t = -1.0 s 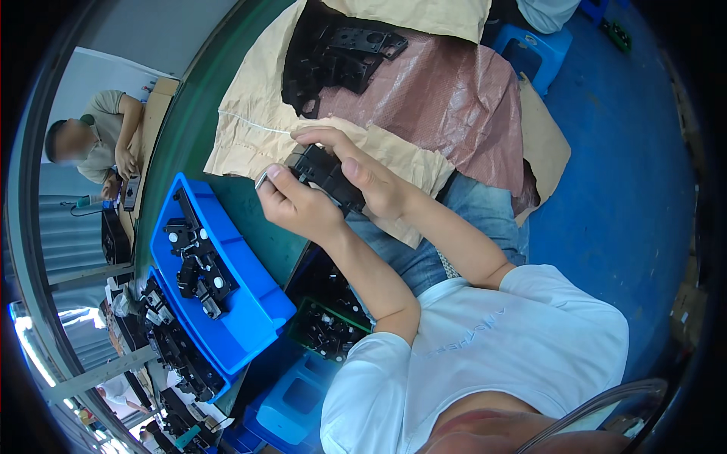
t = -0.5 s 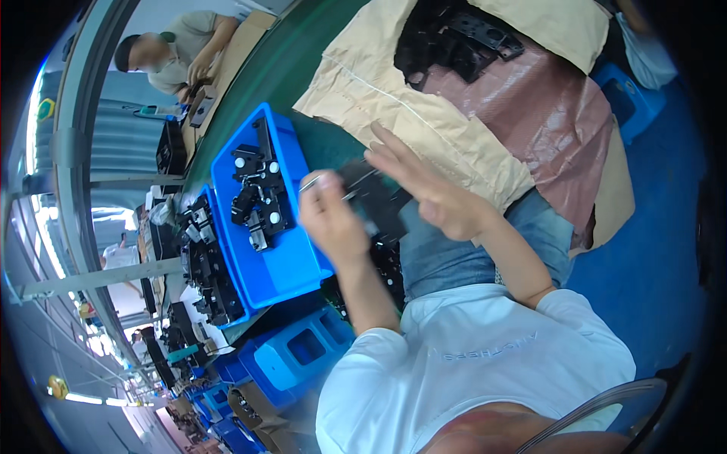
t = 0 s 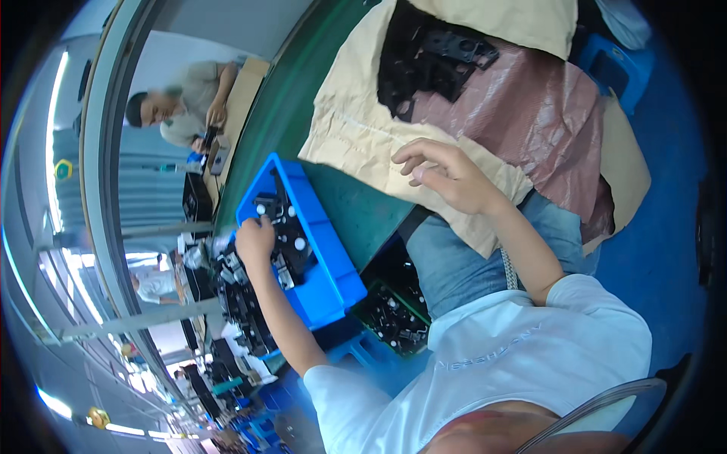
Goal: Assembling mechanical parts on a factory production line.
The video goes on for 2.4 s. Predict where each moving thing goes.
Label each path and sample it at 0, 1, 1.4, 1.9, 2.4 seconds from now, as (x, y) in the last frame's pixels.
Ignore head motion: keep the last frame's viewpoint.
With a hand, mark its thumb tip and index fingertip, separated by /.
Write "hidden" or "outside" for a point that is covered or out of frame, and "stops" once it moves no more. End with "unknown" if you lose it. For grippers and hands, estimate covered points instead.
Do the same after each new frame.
black mechanism with white gear: hidden (350, 18) (348, 15) (314, 15) (345, 161)
left hand: (264, 214)/(259, 222) (348, 32)/(338, 40) (341, 24)/(332, 27) (322, 58)/(325, 63) (362, 194)/(368, 189)
right hand: (417, 171)/(399, 158) (449, 112)/(467, 62) (490, 82)/(500, 59) (492, 20)/outside (515, 30)/(463, 6)

